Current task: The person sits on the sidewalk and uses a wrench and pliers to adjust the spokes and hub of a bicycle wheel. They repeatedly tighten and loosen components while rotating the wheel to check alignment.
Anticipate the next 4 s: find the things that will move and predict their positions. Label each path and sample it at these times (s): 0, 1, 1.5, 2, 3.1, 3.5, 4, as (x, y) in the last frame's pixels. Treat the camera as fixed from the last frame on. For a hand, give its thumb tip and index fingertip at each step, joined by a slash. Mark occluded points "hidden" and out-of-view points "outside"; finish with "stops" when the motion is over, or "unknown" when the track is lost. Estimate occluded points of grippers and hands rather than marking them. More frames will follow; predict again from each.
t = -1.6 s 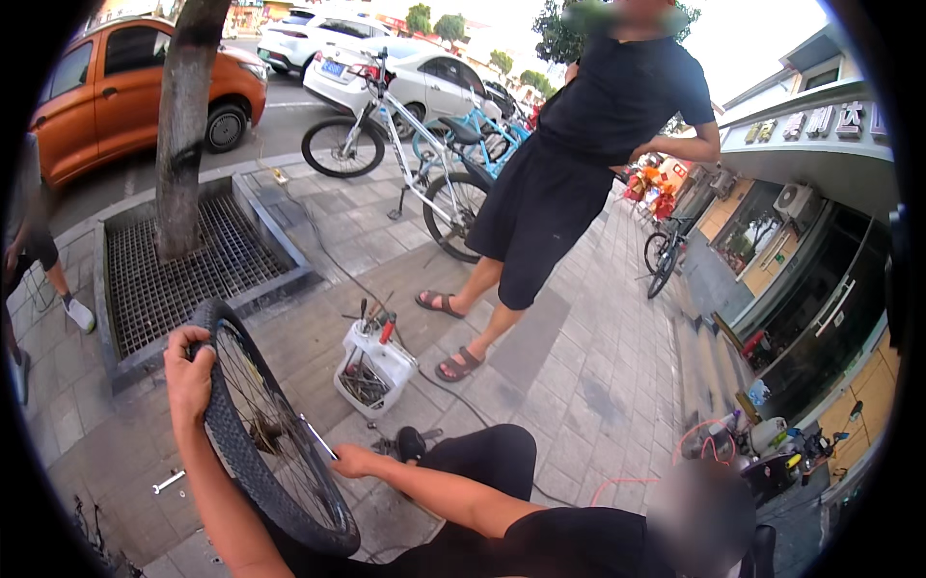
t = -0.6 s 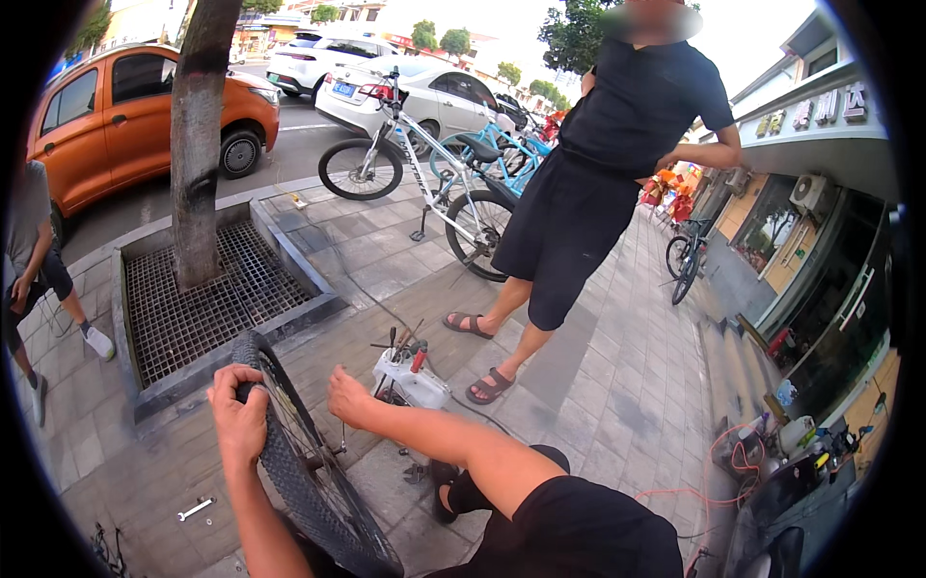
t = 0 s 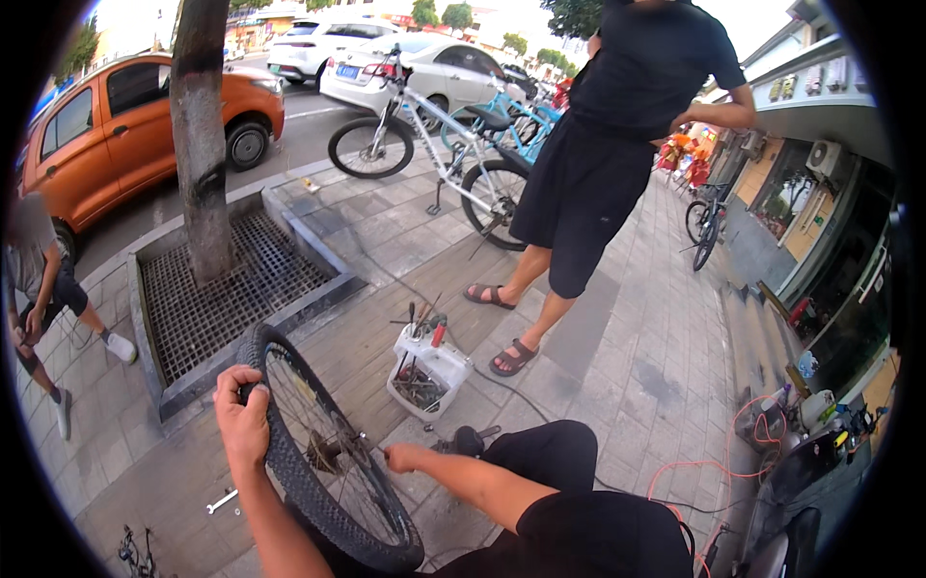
bicycle wheel with knobby tire: (330, 451) (315, 463) stops
silver combination wrench: (375, 447) (395, 438) (381, 426) (393, 418) (378, 416) (393, 433) (381, 427)
left hand: (260, 393)/(256, 383) (276, 374)/(269, 363) (273, 370)/(269, 359) stops
right hand: (393, 463)/(391, 464) (401, 452)/(403, 446) (400, 425)/(397, 416) (400, 419)/(399, 411) (382, 396)/(381, 391) (396, 448)/(398, 451) (377, 418)/(391, 434)

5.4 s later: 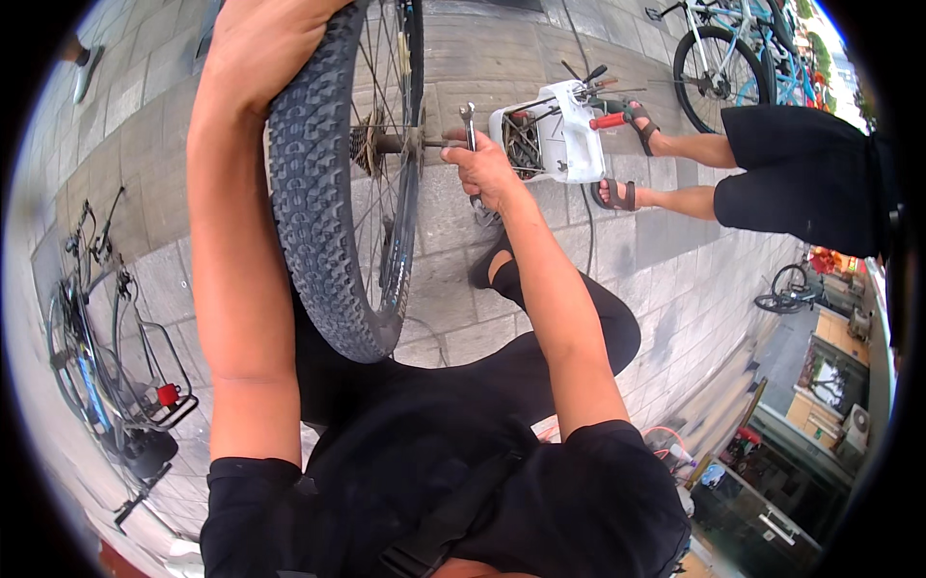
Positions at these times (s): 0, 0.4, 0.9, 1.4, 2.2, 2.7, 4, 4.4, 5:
bicycle wheel with knobby tire: (354, 152) (372, 142) (374, 138) (371, 140) (391, 167) (467, 186) (470, 190) (490, 224) (504, 222)
silver combination wrench: (472, 147) (466, 149) (463, 147) (470, 163) (507, 154) (637, 65) (607, 70) (601, 86) (615, 92)
green-handled pliers: hidden hidden hidden hidden hidden hidden (251, 264) (131, 159) (373, 177)
left hand: outside outside outside outside outside (143, 84)/(160, 70) (246, 277)/(248, 274) (157, 208)/(147, 197) (386, 223)/(386, 215)
right hand: (447, 145)/(451, 150) (444, 139)/(445, 150) (438, 140)/(441, 150) (445, 167)/(448, 161) (489, 158)/(486, 162) (592, 66)/(604, 54) (546, 80)/(574, 55) (549, 118)/(582, 74) (565, 130)/(593, 86)

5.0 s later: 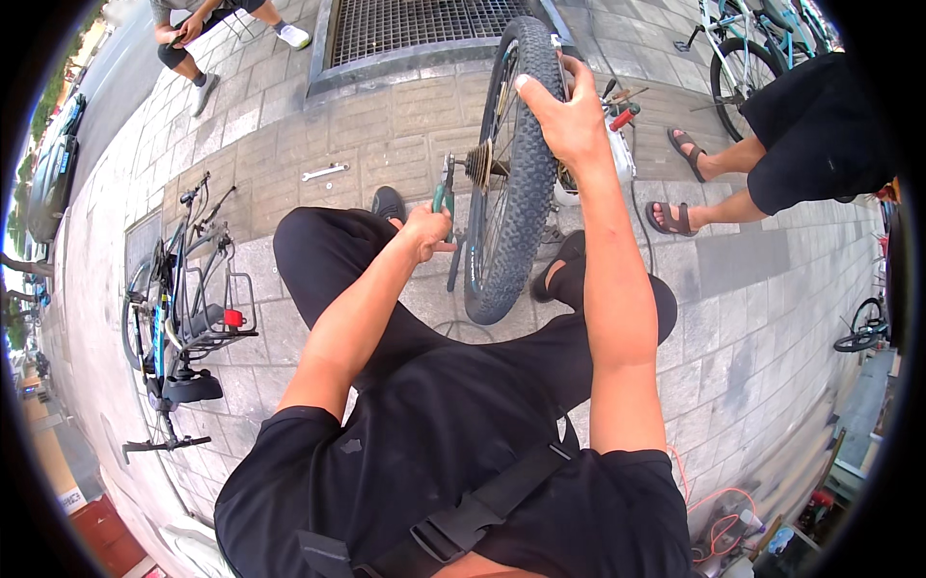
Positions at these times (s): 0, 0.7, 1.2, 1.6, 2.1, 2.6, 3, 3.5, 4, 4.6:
bicycle wheel with knobby tire: (512, 166) (492, 159) (435, 175) (408, 180) (402, 185) (401, 179) (394, 182) (389, 185) stops
silver combination wrench: (561, 61) (531, 57) (482, 105) (507, 193) (483, 192) (494, 206) (469, 197) (462, 195) (507, 221) (506, 257)
green-handled pliers: (444, 191) (446, 197) (424, 209) (406, 218) (409, 222) (406, 216) (391, 213) stops
left hand: (449, 217)/(450, 213) (447, 227)/(440, 215) (448, 219)/(441, 224) (429, 226)/(420, 237) (430, 230)/(424, 232) (425, 230)/(423, 232) (412, 222)/(409, 229) (408, 235)/(405, 237) (409, 224)/(408, 228) (408, 222)/(403, 225)
right hand: (524, 83)/(558, 68) (495, 80)/(534, 63) (485, 125)/(481, 128) (506, 205)/(500, 205) (487, 213)/(486, 213) (494, 209)/(487, 220) (472, 197)/(461, 209) (463, 203)/(457, 211) (504, 232)/(510, 235) (504, 274)/(510, 271)

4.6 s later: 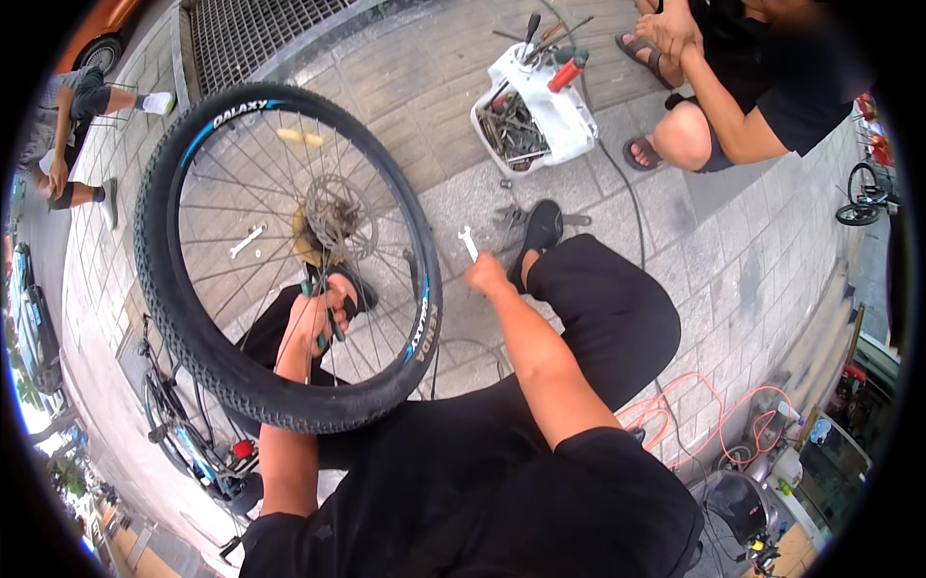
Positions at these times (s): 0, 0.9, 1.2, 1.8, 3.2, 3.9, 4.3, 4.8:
bicycle wheel with knobby tire: (297, 253) (285, 233) (282, 236) (298, 221) (303, 225) (300, 231) (296, 231) (292, 238)
green-handled pliers: (318, 293) (317, 275) (318, 275) (328, 258) (328, 263) (327, 269) stops
dark flat wrench: (412, 275) (412, 275) (432, 263) (479, 238) (423, 239) (383, 237) (389, 236) (388, 223)
left hand: (342, 288)/(339, 291) (344, 269)/(339, 271) (345, 266)/(340, 271) (354, 264)/(351, 268) (353, 271)/(349, 272) (354, 274)/(352, 272) stops
right hand: (473, 266)/(479, 255) (438, 302)/(435, 295) (456, 283)/(455, 277) (488, 253)/(499, 255) (413, 220)/(417, 238) (394, 240)/(398, 268) (400, 236)/(408, 265) (404, 228)/(415, 255)

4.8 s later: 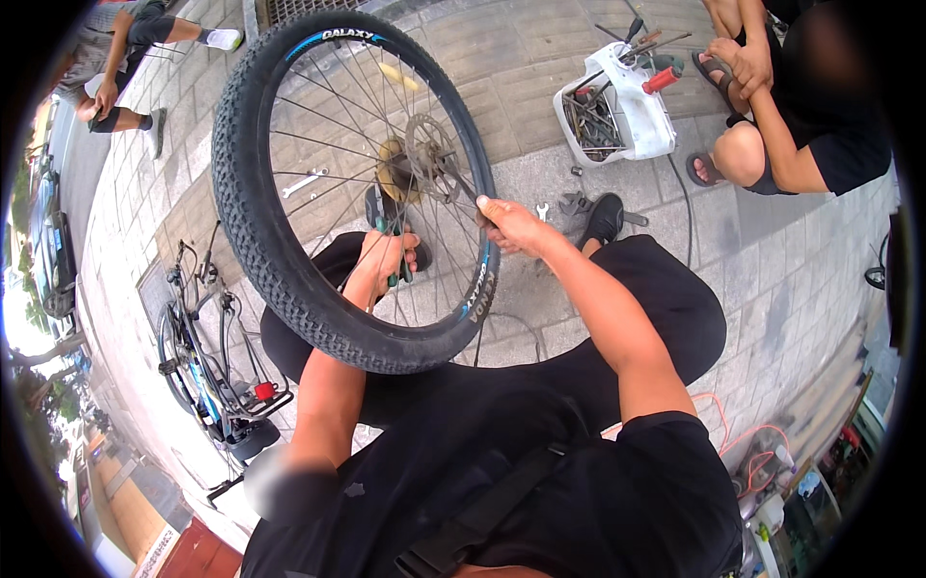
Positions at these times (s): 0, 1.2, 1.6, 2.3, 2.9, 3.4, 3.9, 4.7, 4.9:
dark flat wrench: (467, 189) (464, 170) (458, 173) (472, 182) (472, 180) (474, 185) (480, 174) (455, 168) (448, 171)
left hand: (416, 238)/(412, 231) (408, 234)/(407, 232) (409, 233)/(404, 238) (409, 236)/(409, 235) (411, 239)/(411, 239) (412, 245)/(408, 248) (412, 248)/(405, 249) (420, 215)/(416, 222) (417, 215)/(412, 218)
right hand: (480, 198)/(485, 226) (481, 186)/(479, 175) (471, 186)/(474, 185) (465, 204)/(487, 214) (477, 207)/(494, 215) (477, 207)/(491, 212) (490, 187)/(499, 187) (461, 193)/(479, 197) (452, 185)/(465, 183)

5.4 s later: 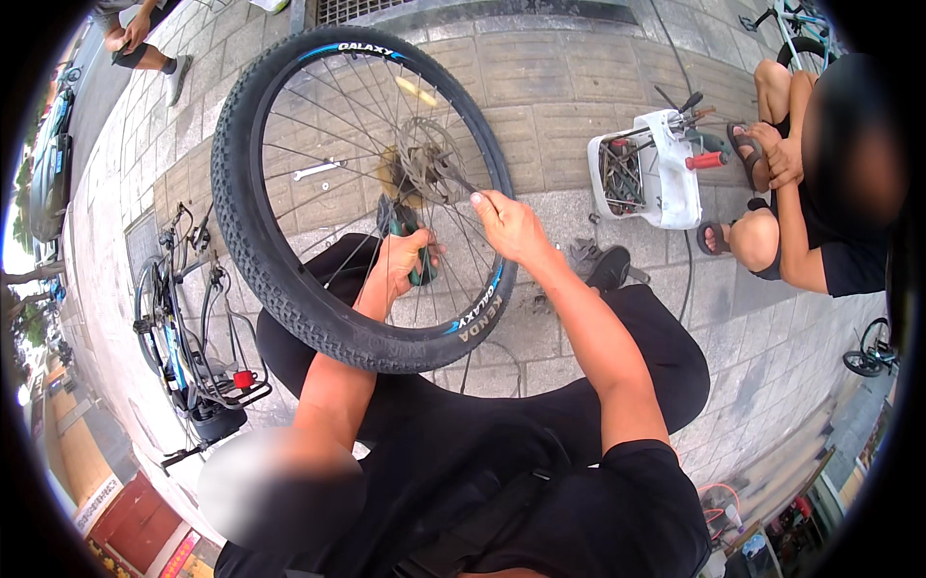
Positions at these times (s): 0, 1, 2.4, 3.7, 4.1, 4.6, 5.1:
bicycle wheel with knobby tire: (370, 194) (364, 199) (380, 202) (415, 267) stops
green-handled pliers: (404, 237) (402, 234) (409, 236) (431, 302) stops
dark flat wrench: (463, 182) (446, 168) (465, 174) (488, 251) (484, 253) (484, 247) (488, 239)
left hand: (434, 234)/(430, 232) (431, 230)/(421, 223) (431, 229)/(430, 236) (450, 296)/(442, 300) (449, 300)/(441, 303) stops
right hand: (479, 199)/(481, 198) (464, 181)/(479, 190) (482, 189)/(497, 193) (502, 268)/(498, 247) (500, 277)/(496, 255) (501, 273)/(494, 250) (513, 260)/(498, 240)

